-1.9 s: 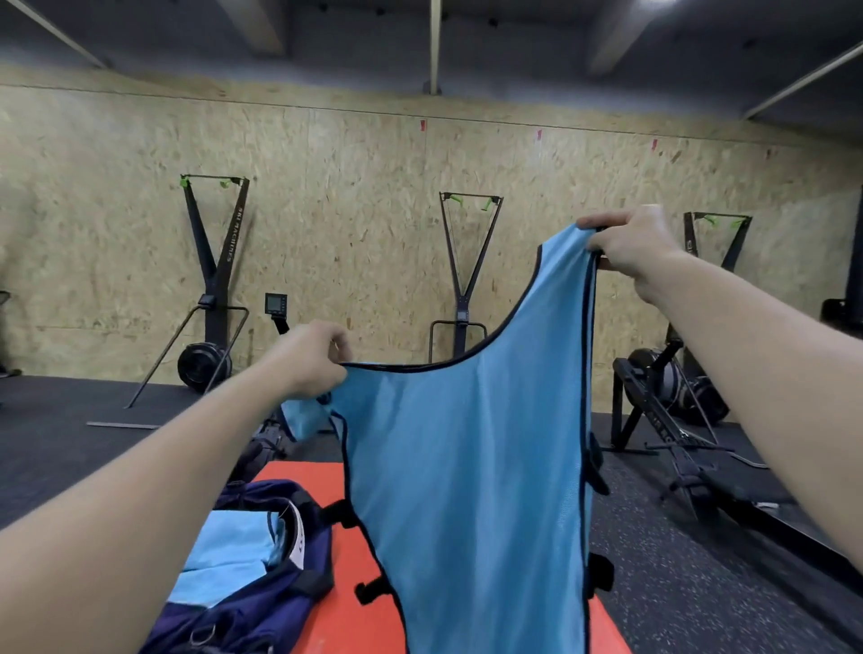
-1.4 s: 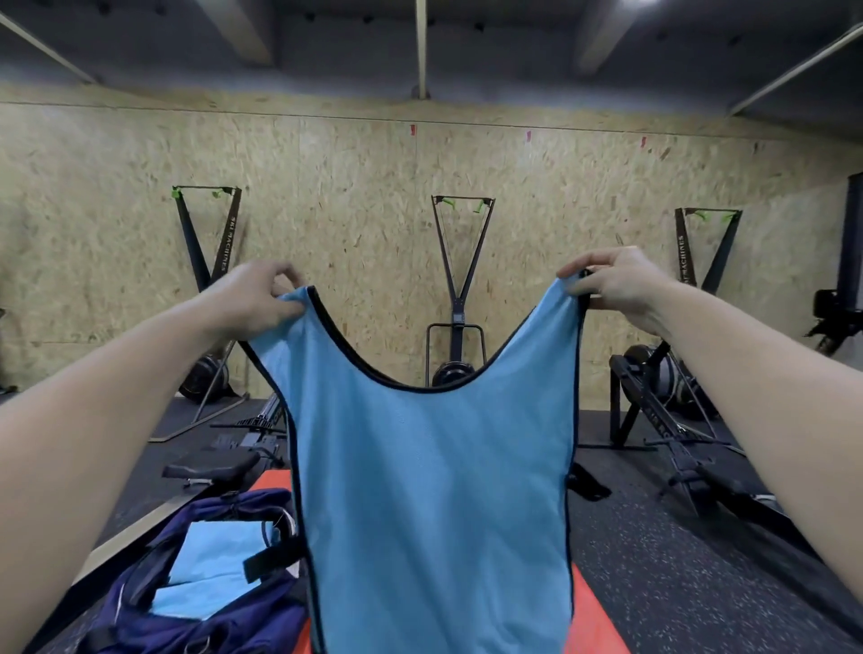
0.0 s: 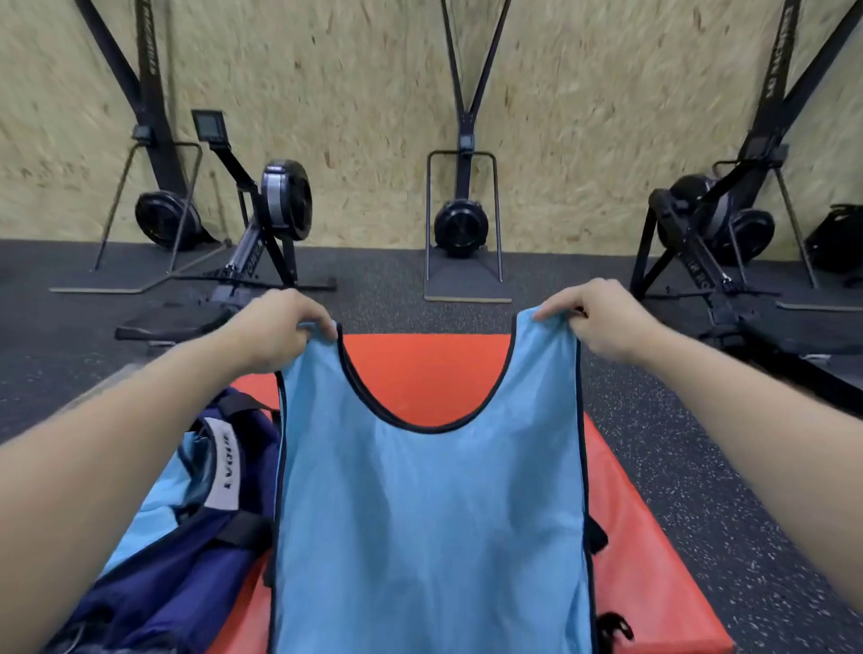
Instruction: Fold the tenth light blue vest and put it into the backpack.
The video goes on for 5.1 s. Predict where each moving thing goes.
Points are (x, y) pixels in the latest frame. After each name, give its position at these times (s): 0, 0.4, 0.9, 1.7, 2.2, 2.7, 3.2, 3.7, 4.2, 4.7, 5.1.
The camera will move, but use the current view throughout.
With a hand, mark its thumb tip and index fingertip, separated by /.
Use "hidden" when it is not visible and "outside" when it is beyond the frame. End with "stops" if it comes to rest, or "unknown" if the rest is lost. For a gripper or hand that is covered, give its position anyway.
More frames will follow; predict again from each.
light blue vest with black trim: (434, 553) (427, 494) (429, 493) (427, 479) stops
left hand: (295, 330)/(330, 342) (339, 347)/(357, 342) (358, 403)/(352, 402) (378, 412)/(373, 392) (379, 411)/(373, 392) (377, 413)/(372, 393) (377, 414)/(373, 395) (416, 404)/(402, 383) (370, 435)/(352, 417) (368, 452)/(349, 430) (380, 481)/(362, 451)
right hand: (586, 316)/(540, 318) (510, 332)/(489, 333) (493, 403)/(497, 394) (428, 410)/(433, 390) (401, 416)/(407, 396) (396, 423)/(401, 401) (402, 448)/(411, 418) (499, 435)/(508, 410) stops

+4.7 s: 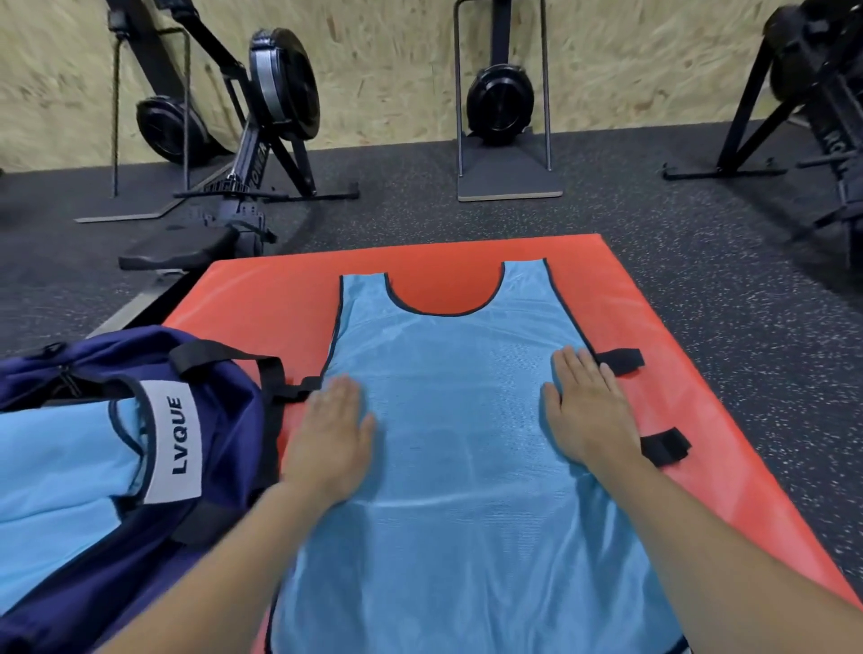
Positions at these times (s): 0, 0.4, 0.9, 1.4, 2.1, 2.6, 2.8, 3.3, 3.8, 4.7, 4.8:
light blue vest with black trim: (458, 432) (458, 432) (458, 432) (458, 432) (458, 432) (458, 432) (462, 432) (464, 421) (497, 496) (494, 484) (492, 484)
left hand: (370, 413)/(351, 377) (385, 452)/(367, 406) (358, 463)/(355, 421) (358, 467)/(353, 431) (370, 596)/(383, 513) outside/(311, 615) outside (279, 652)/outside outside (314, 579)/(313, 524) (313, 584)/(306, 528)
right hand: (552, 381)/(563, 346) (553, 383)/(563, 349) (410, 449)/(422, 401) (479, 497)/(501, 437) (653, 633)/(621, 528) outside/(660, 609) outside/(678, 646) (694, 617)/(688, 610) outside (676, 576)/(668, 488) (703, 556)/(681, 489)

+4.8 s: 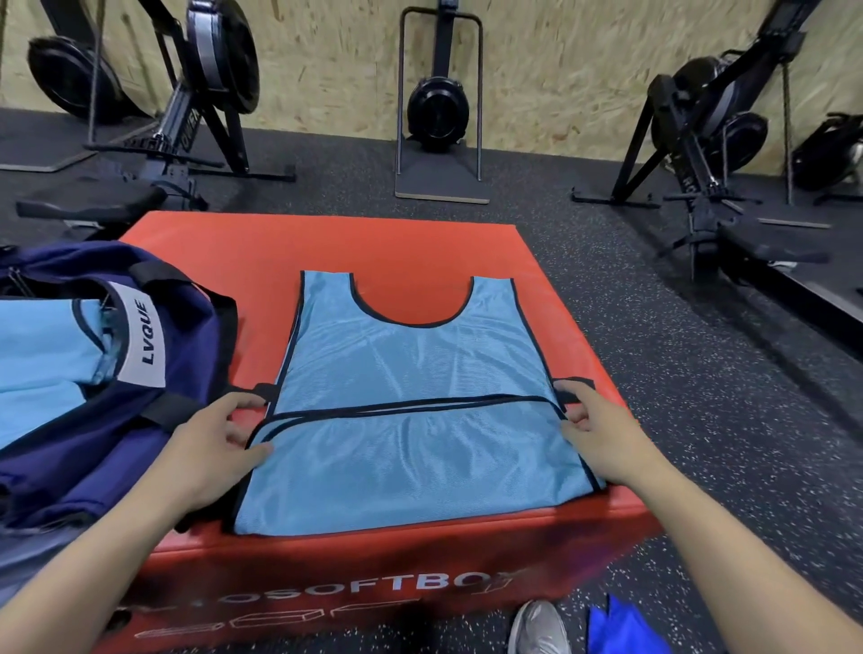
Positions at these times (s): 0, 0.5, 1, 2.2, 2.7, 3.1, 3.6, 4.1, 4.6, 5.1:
light blue vest with black trim: (418, 414) (417, 412) (419, 410) (420, 412) (420, 413) (422, 427) (424, 454) (417, 378) (412, 386) (412, 386)
left hand: (274, 451)/(268, 409) (262, 442)/(271, 419) (274, 445)/(268, 440) (285, 438)/(289, 436) (287, 457)/(304, 435) (262, 501)/(278, 423) (244, 496)/(257, 414) (280, 316)/(312, 277) (382, 339)/(384, 322) (344, 336)/(330, 307)
right hand: (563, 423)/(552, 382) (571, 421)/(555, 395) (563, 434)/(551, 413) (571, 435)/(559, 429) (563, 441)/(536, 412) (597, 500)/(566, 432) (605, 502)/(570, 435) (531, 326)/(512, 285) (412, 328)/(409, 304) (471, 325)/(483, 303)

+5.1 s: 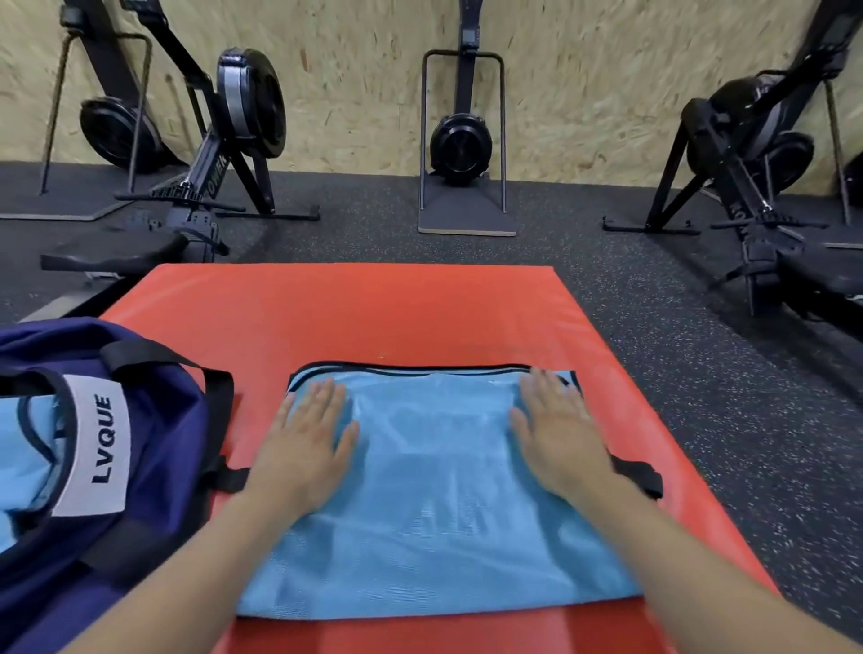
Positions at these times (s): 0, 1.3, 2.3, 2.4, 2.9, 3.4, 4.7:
light blue vest with black trim: (438, 488) (445, 485) (497, 569) (491, 563) (472, 488) (471, 455) (449, 536)
left hand: (355, 425)/(340, 381) (308, 577)/(297, 539) (298, 627)/(308, 564) (303, 615)/(311, 552) (351, 409)/(345, 385) (399, 405)/(381, 373) outside
right hand: (513, 404)/(526, 372) (571, 438)/(564, 421) (640, 560)/(646, 503) (624, 561)/(628, 507) (624, 526)/(608, 482) (594, 531)/(584, 482) outside

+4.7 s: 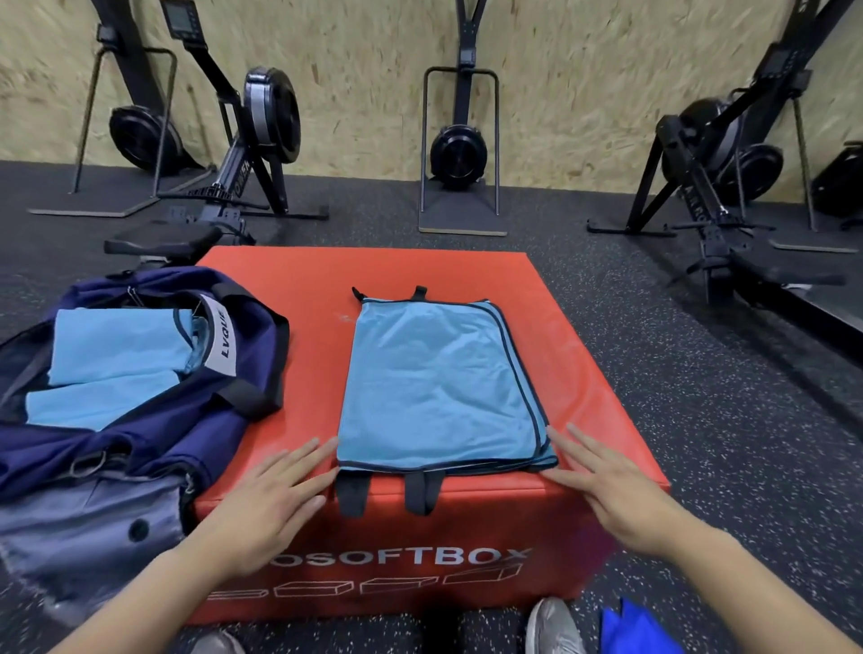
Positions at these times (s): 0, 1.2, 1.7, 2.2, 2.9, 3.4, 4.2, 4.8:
light blue vest with black trim: (434, 387) (443, 437) (436, 435) (437, 430) stops
left hand: (322, 496)/(342, 472) (273, 467)/(311, 444) (346, 422)/(357, 392) (350, 401)/(353, 380) (384, 410)/(379, 381) (388, 410)/(377, 373) (420, 447)/(411, 415) (365, 412)/(356, 387)
right hand: (584, 485)/(537, 467) (593, 448)/(576, 437) (511, 399)/(505, 384) (514, 389)/(504, 371) (414, 397)/(417, 365) (491, 395)/(498, 367) (431, 436)/(426, 400) (437, 403)/(420, 389)

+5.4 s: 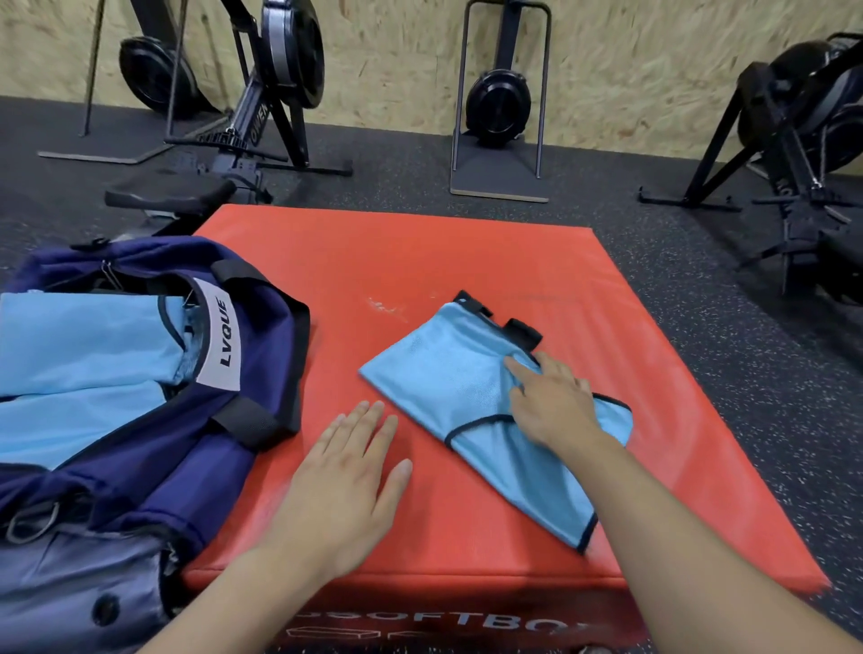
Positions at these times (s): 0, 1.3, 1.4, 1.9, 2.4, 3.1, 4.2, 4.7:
light blue vest with black trim: (499, 411) (560, 460) (560, 460) (595, 471) (548, 442) (560, 445) (560, 445) (540, 424)
left hand: (403, 464)/(390, 425) (472, 579)/(473, 544) (474, 582)/(478, 546) (506, 536)/(537, 530) (496, 445)/(478, 406) (453, 442)/(442, 397) (502, 428)/(510, 386) (465, 441)/(466, 406)
right hand: (519, 386)/(509, 354) (744, 587)/(655, 550) (733, 582)/(646, 549) (746, 553)/(695, 537) (605, 437)/(591, 398) (525, 400)/(530, 356) (551, 440)/(551, 388) (563, 442)/(537, 396)

